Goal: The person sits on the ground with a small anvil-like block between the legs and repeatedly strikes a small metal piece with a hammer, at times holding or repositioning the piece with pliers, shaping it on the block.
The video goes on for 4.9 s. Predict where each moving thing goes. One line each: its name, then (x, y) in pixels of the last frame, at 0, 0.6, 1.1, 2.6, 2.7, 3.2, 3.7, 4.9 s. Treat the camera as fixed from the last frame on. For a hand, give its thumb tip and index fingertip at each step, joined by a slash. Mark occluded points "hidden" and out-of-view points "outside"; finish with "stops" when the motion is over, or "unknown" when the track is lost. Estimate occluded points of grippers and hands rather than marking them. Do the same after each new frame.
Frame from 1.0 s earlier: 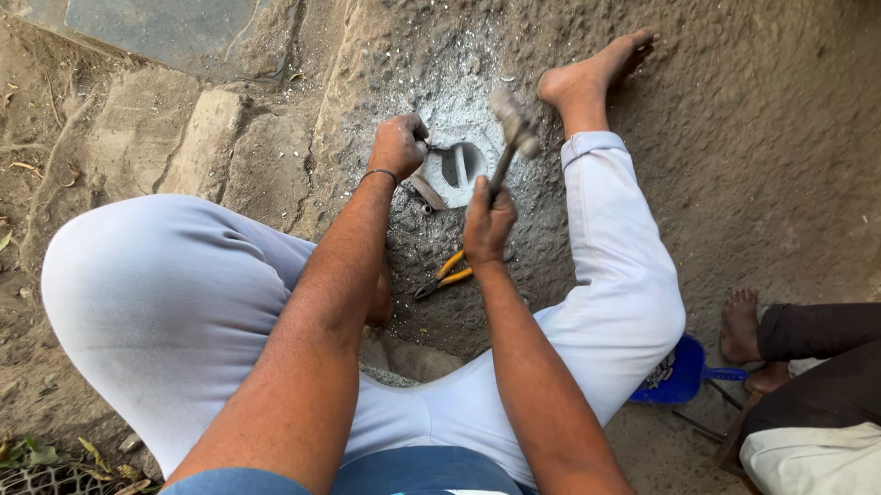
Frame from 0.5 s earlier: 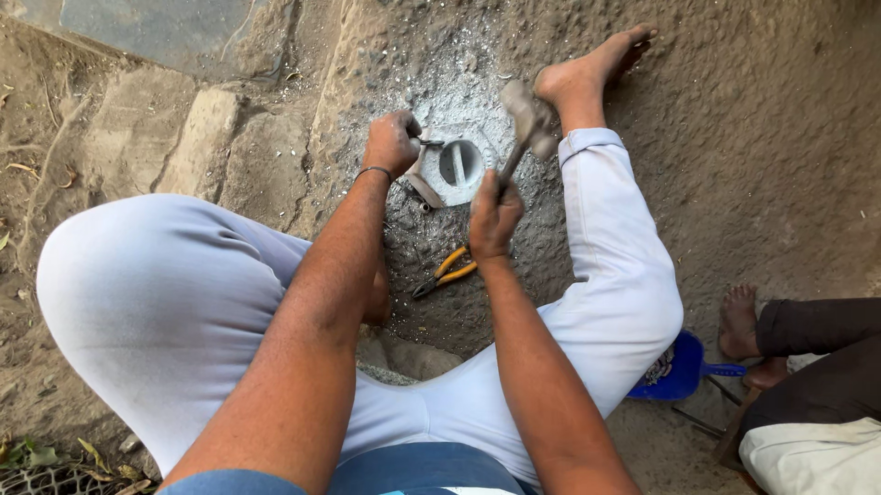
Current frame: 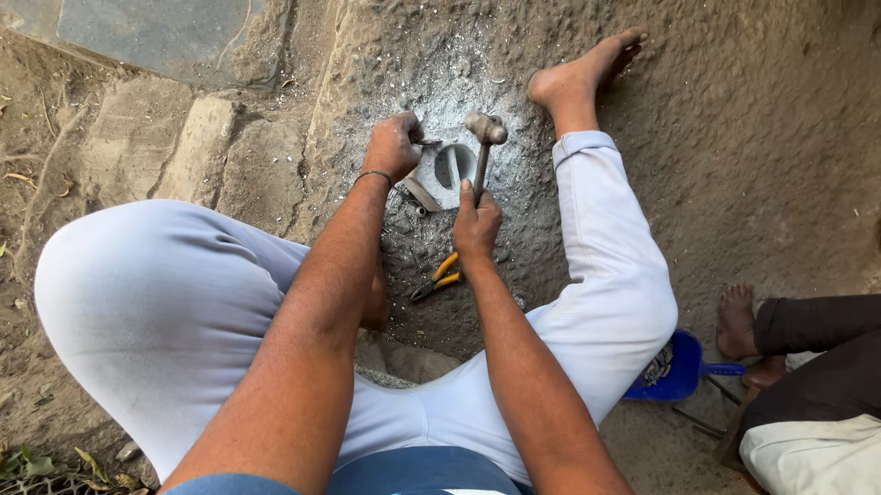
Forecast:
ball-peen hammer: (483, 154) (471, 148) (468, 152) (483, 148) (446, 167) (481, 144) (482, 149) (459, 159)
right hand: (465, 180)/(462, 206) (461, 175)/(458, 203) (460, 184)/(458, 210) (460, 184)/(458, 208) (441, 195)/(443, 216) (465, 182)/(464, 206) (464, 184)/(463, 208) (449, 194)/(449, 216)

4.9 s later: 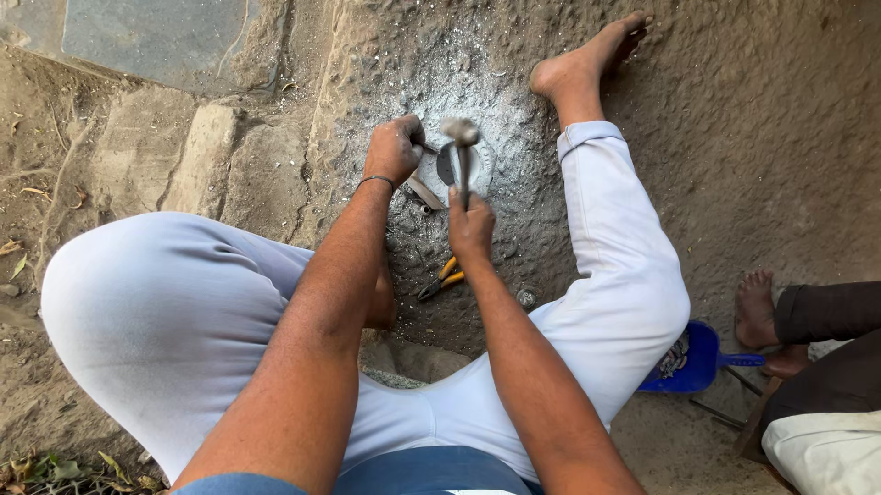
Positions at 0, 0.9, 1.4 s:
ball-peen hammer: (461, 154) (468, 148) (487, 136)
right hand: (453, 190)/(453, 212) (456, 182)/(456, 207) (470, 175)/(469, 199)

